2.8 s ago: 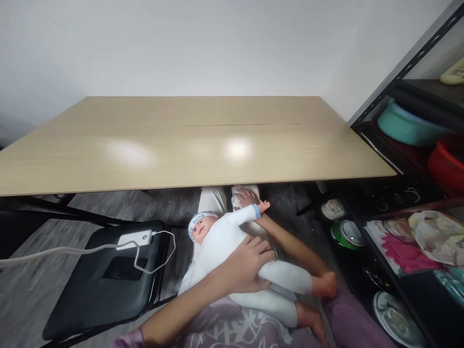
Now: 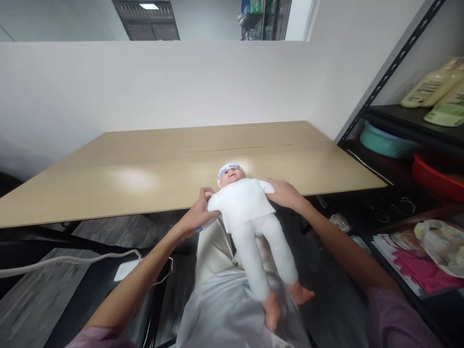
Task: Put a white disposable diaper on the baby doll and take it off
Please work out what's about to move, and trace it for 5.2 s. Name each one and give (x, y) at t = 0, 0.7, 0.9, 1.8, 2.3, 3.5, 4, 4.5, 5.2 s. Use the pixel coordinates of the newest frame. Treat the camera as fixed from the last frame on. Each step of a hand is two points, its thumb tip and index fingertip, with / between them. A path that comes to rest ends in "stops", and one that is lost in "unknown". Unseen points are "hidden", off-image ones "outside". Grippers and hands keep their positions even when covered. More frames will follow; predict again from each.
baby doll in white outfit: (248, 213) (234, 188) (231, 177) (227, 149) (229, 147) stops
white disposable diaper: (262, 249) (262, 249) (262, 249) hidden hidden (253, 235) (248, 232) (240, 220) (237, 205)
left hand: (219, 211)/(215, 194) (208, 182)/(200, 182) (208, 173)/(200, 173) (206, 147)/(200, 144) (205, 149)/(200, 142) (252, 226)/(253, 231) (246, 228)/(245, 225) (235, 212)/(237, 214) (214, 189)/(218, 189)
right hand: (264, 193)/(266, 191) (254, 175)/(258, 174) (253, 170)/(254, 166) (246, 144)/(249, 141) (247, 146)/(250, 139) (255, 224)/(259, 232) (252, 227)/(255, 215) (247, 212)/(254, 206) (228, 197)/(225, 185)

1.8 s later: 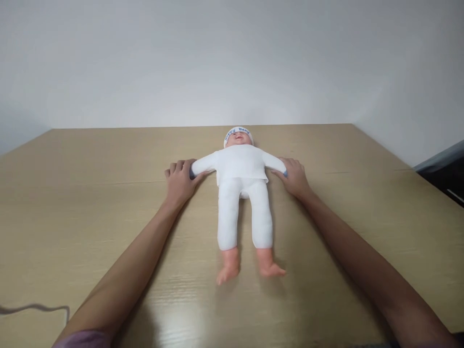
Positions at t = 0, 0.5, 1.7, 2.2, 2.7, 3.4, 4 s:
white disposable diaper: hidden hidden outside outside outside outside (267, 327)
left hand: (206, 171)/(196, 161) (204, 172)/(196, 159) outside outside outside outside/(233, 337) (252, 240)/(279, 237)
right hand: (274, 168)/(277, 159) (274, 168)/(278, 155) outside outside outside (253, 326)/(244, 284) (251, 328)/(243, 284)

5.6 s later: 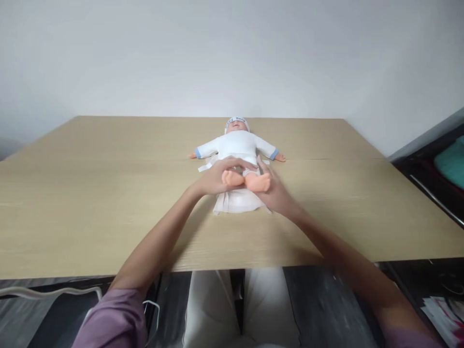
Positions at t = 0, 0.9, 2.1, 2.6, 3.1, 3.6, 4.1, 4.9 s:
baby doll in white outfit: (237, 153) (237, 155) (237, 173) stops
white disposable diaper: (239, 198) (238, 192) (238, 161) (238, 178) (240, 184) (240, 187) (240, 186) (237, 180)
left hand: (249, 185)/(255, 170) (213, 201)/(226, 194) unknown
right hand: (254, 183)/(255, 158) (269, 189)/(256, 191) (247, 144)/(246, 148) (259, 164)/(260, 163) (268, 178)/(273, 178) (263, 180)/(271, 183) (263, 167)/(271, 177) (252, 177)/(245, 163)

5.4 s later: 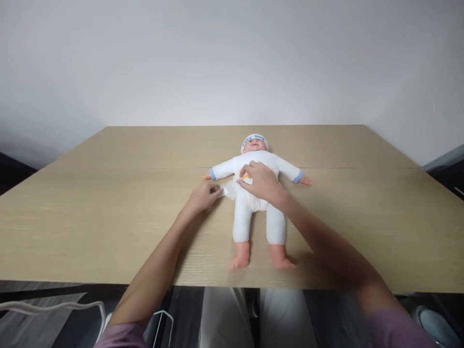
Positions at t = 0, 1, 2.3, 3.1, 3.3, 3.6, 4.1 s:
left hand: (224, 189)/(215, 196) (240, 169)/(237, 170) (256, 206)/(250, 208) (256, 205)/(240, 196) (254, 204)/(244, 198) (253, 201)/(249, 200) (233, 187)/(233, 186)
right hand: (239, 180)/(242, 178) (257, 170)/(248, 161) (263, 216)/(261, 207) (268, 205)/(276, 199) (268, 205)/(273, 204) (267, 204)/(270, 203) (289, 187)/(287, 182)

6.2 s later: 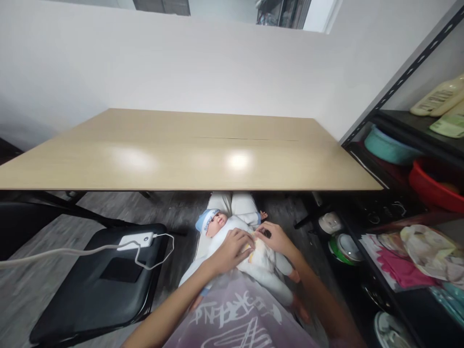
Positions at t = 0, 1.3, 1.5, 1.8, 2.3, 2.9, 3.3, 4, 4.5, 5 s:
baby doll in white outfit: (246, 251) (246, 254) (244, 250) (239, 244) (233, 247) (232, 252) (232, 251) (231, 252) (232, 251) (229, 258)
white disposable diaper: (260, 253) (277, 273) (274, 267) (266, 249) (255, 225) (250, 214) (252, 216) (255, 256) stops
left hand: (253, 249)/(254, 249) (271, 261)/(275, 248) (274, 256)/(279, 240) (270, 254)/(277, 240) (267, 264)/(272, 254) (265, 272)/(275, 261) (265, 271)/(275, 261) (264, 272)/(273, 260) (263, 268)/(274, 257) (203, 276)/(193, 259)
right hand: (257, 231)/(257, 234) (275, 266)/(282, 279) (274, 269)/(278, 274) unknown

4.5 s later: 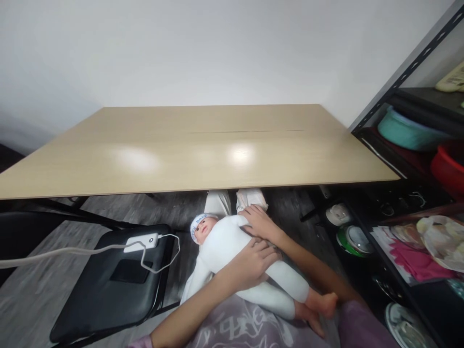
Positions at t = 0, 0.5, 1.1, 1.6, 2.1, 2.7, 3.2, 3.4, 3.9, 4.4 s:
baby doll in white outfit: (236, 255) (234, 263) (246, 209) (240, 167) (235, 143) (232, 127) stops
white disposable diaper: (252, 201) (252, 201) (252, 201) (252, 201) (252, 201) (252, 201) (252, 201) (252, 201) (252, 201) (253, 227)
left hand: (270, 272)/(282, 260) (209, 279)/(197, 262) (214, 207)/(207, 192) (215, 166)/(207, 161) (215, 142)/(206, 136) (207, 129)/(203, 124) (206, 132)/(199, 123) (202, 135)/(198, 126) (235, 205)/(234, 203) (259, 222)/(255, 224)
right hand: (244, 227)/(239, 218) (236, 228)/(230, 220) (267, 183)/(267, 181) (263, 162)/(268, 159) (257, 141)/(260, 136) (253, 128)/(256, 121) (258, 132)/(262, 122) (261, 136)/(266, 125) (260, 189)/(255, 180) (263, 217)/(265, 221)

